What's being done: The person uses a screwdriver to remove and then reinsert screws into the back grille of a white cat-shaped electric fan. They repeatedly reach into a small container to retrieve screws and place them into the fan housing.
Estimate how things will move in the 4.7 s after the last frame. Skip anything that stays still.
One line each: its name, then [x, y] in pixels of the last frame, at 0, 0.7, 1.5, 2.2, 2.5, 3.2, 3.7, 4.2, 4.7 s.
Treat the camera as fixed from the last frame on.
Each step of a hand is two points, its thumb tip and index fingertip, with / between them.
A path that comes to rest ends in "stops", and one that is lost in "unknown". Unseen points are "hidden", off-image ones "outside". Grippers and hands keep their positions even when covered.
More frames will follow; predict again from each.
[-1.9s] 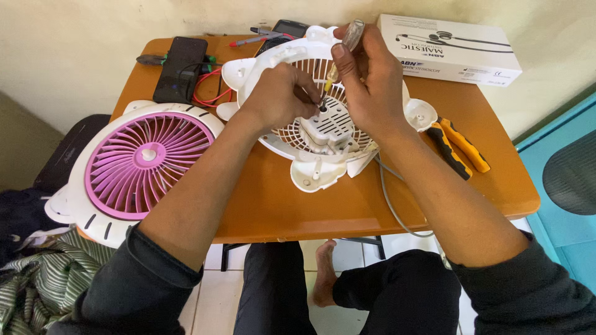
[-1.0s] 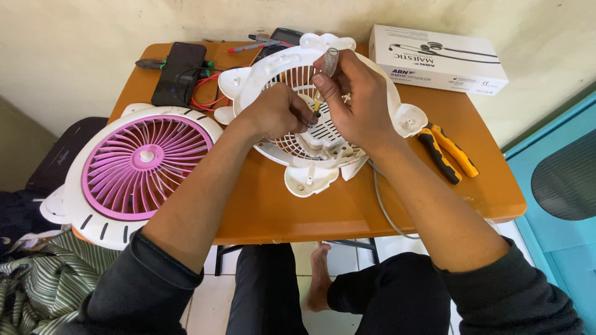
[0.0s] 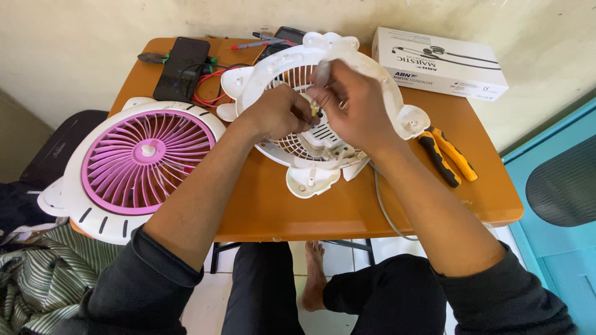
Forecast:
white cat-shaped fan back housing: [315, 115] [315, 116] [322, 124] [318, 124] [321, 126] stops
clear and yellow screwdriver: [318, 97] [313, 97] [316, 106] [310, 107] [314, 113] [315, 110] [315, 111] [315, 112] [320, 114]
left hand: [306, 130]/[314, 123] [323, 151]/[322, 89] [315, 139]/[317, 131] [321, 148]/[303, 132] [326, 152]/[315, 112] [328, 157]/[328, 133] [317, 167]/[319, 135] [317, 166]/[319, 136] [319, 168]/[324, 134]
right hand: [312, 87]/[321, 85] [315, 82]/[308, 59] [315, 84]/[316, 76] [312, 88]/[308, 76] [303, 95]/[316, 88] [320, 92]/[316, 82] [321, 98]/[322, 92] [321, 101]/[320, 89] [312, 94]/[324, 85]

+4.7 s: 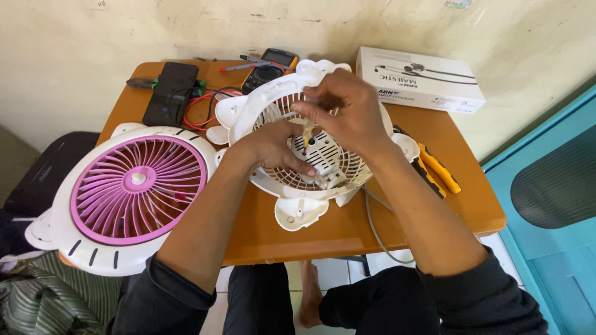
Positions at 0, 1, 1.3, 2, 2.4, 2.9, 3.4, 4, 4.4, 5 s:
clear and yellow screwdriver: [308, 128] [301, 126] [303, 128] [308, 137] [305, 140] [302, 143] hidden hidden hidden [308, 143]
left hand: [308, 180]/[312, 145] [308, 177]/[310, 144] [310, 177]/[307, 146] [312, 180]/[312, 135] [314, 178]/[313, 138] [308, 180]/[305, 150] [310, 182]/[314, 145] [304, 178]/[308, 132] [262, 146]/[210, 104] [264, 152]/[257, 130]
right hand: [300, 108]/[311, 99] [294, 117]/[302, 99] [292, 118]/[310, 100] [322, 149]/[317, 129] [316, 144]/[309, 131] [310, 152]/[315, 130] [320, 146]/[303, 137] [314, 146]/[310, 131] [310, 151]/[313, 131] [308, 132]/[308, 127]

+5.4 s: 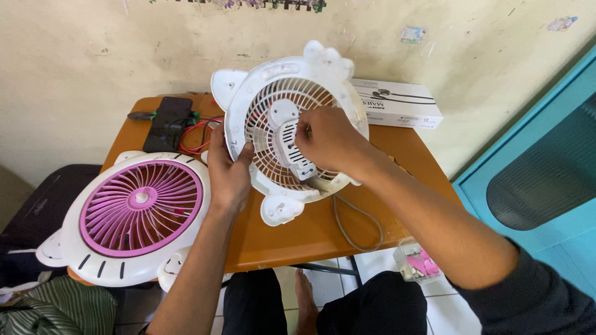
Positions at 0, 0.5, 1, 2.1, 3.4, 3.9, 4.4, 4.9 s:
white cat-shaped fan back housing: [295, 130] [314, 142] [319, 136] [319, 141] [315, 143] [312, 142] [312, 136] [315, 133]
clear and yellow screwdriver: [305, 163] [316, 171] [314, 167] [310, 160] [306, 156] [306, 156] [305, 155] [309, 150]
left hand: [251, 146]/[239, 121] [263, 158]/[247, 134] [291, 104]/[284, 61] [308, 91]/[315, 80] [302, 94]/[319, 72] [303, 94]/[318, 70] [300, 116]/[301, 116] [302, 114]/[291, 113]
right hand: [299, 135]/[302, 135] [313, 180]/[319, 165] [309, 175]/[316, 164] [307, 167]/[316, 174] [310, 161]/[316, 171] [312, 171]/[314, 164] [308, 166]/[315, 156] [307, 152]/[311, 160]

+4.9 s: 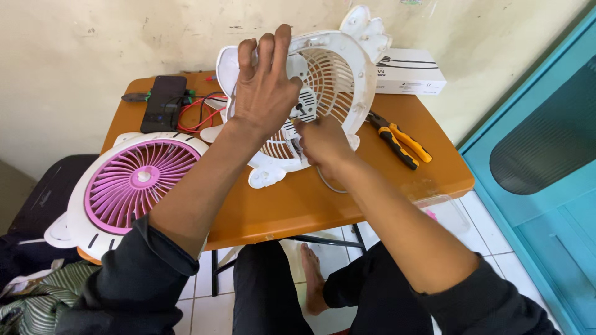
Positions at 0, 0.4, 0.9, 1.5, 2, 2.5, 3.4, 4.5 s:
white cat-shaped fan back housing: [302, 104] [300, 105] [300, 104] [296, 102] [297, 101] [294, 102] [291, 97] [293, 94]
clear and yellow screwdriver: [297, 123] [291, 125] [291, 125] [290, 125] [294, 120] [284, 135] [320, 119] [311, 111]
left hand: [287, 86]/[276, 85] [285, 92]/[283, 87] [283, 89]/[282, 85] [279, 86]/[281, 83] [290, 86]/[293, 83] [282, 88]/[283, 85] [278, 85]/[275, 88] [274, 45]/[279, 31]
right hand: [296, 126]/[300, 133] [293, 128]/[301, 120] [301, 139]/[299, 133] [295, 133]/[302, 121] [296, 120]/[301, 132] [290, 128]/[296, 137] [322, 130]/[324, 115] [310, 117]/[323, 117]

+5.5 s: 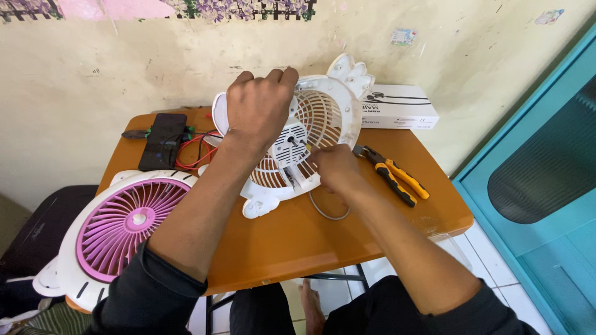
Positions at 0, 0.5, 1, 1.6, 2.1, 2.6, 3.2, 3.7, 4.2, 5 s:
clear and yellow screwdriver: [310, 149] [306, 146] [302, 144] [309, 145] [307, 146] [310, 142] [310, 143] [342, 164] [350, 198] [419, 236]
left hand: [280, 89]/[282, 85] [285, 93]/[287, 89] [282, 87]/[285, 82] [286, 88]/[289, 85] [280, 89]/[284, 84] [279, 89]/[283, 82] [278, 87]/[284, 81] [273, 96]/[294, 63] [325, 190]/[324, 172] [397, 254]/[398, 240]
right hand: [316, 156]/[313, 166] [305, 164]/[318, 159] [307, 147]/[308, 158] [314, 150]/[320, 165] [315, 164]/[318, 156] [308, 144]/[312, 158] [314, 136]/[318, 150] [341, 173]/[339, 153] [341, 203]/[352, 193] [420, 242]/[422, 227]

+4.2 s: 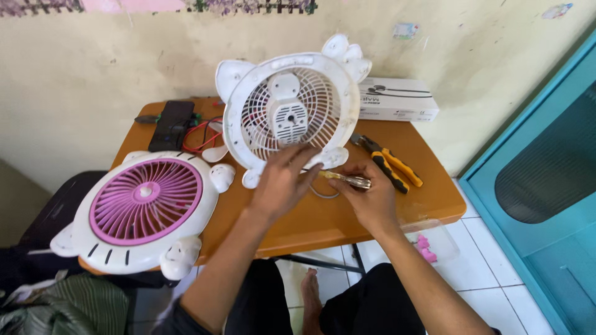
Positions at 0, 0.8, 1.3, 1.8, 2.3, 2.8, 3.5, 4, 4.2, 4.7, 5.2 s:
clear and yellow screwdriver: [343, 178] [408, 216] [467, 235] [470, 233] [466, 232] [459, 231] [467, 228] [466, 229] [467, 229] [467, 227] [459, 228]
small metal screw: hidden hidden hidden hidden hidden hidden hidden hidden hidden [425, 228] [417, 219]
left hand: [318, 168]/[317, 151] [386, 231]/[387, 219] [420, 240]/[428, 230] [421, 246]/[426, 239] [418, 249]/[416, 245] [420, 242]/[411, 239] [421, 245]/[431, 223] [418, 237]/[415, 228] [419, 234]/[420, 227] [417, 232]/[421, 224] [413, 219]/[415, 215]
right hand: [334, 182]/[345, 173] [408, 221]/[411, 208] [474, 231]/[476, 222] [470, 229]/[476, 220] [466, 229]/[470, 223] [459, 228]/[462, 221] [486, 228]/[479, 219] [485, 229]/[478, 221] [485, 230]/[478, 221] [482, 229]/[475, 220] [468, 231]/[477, 228]

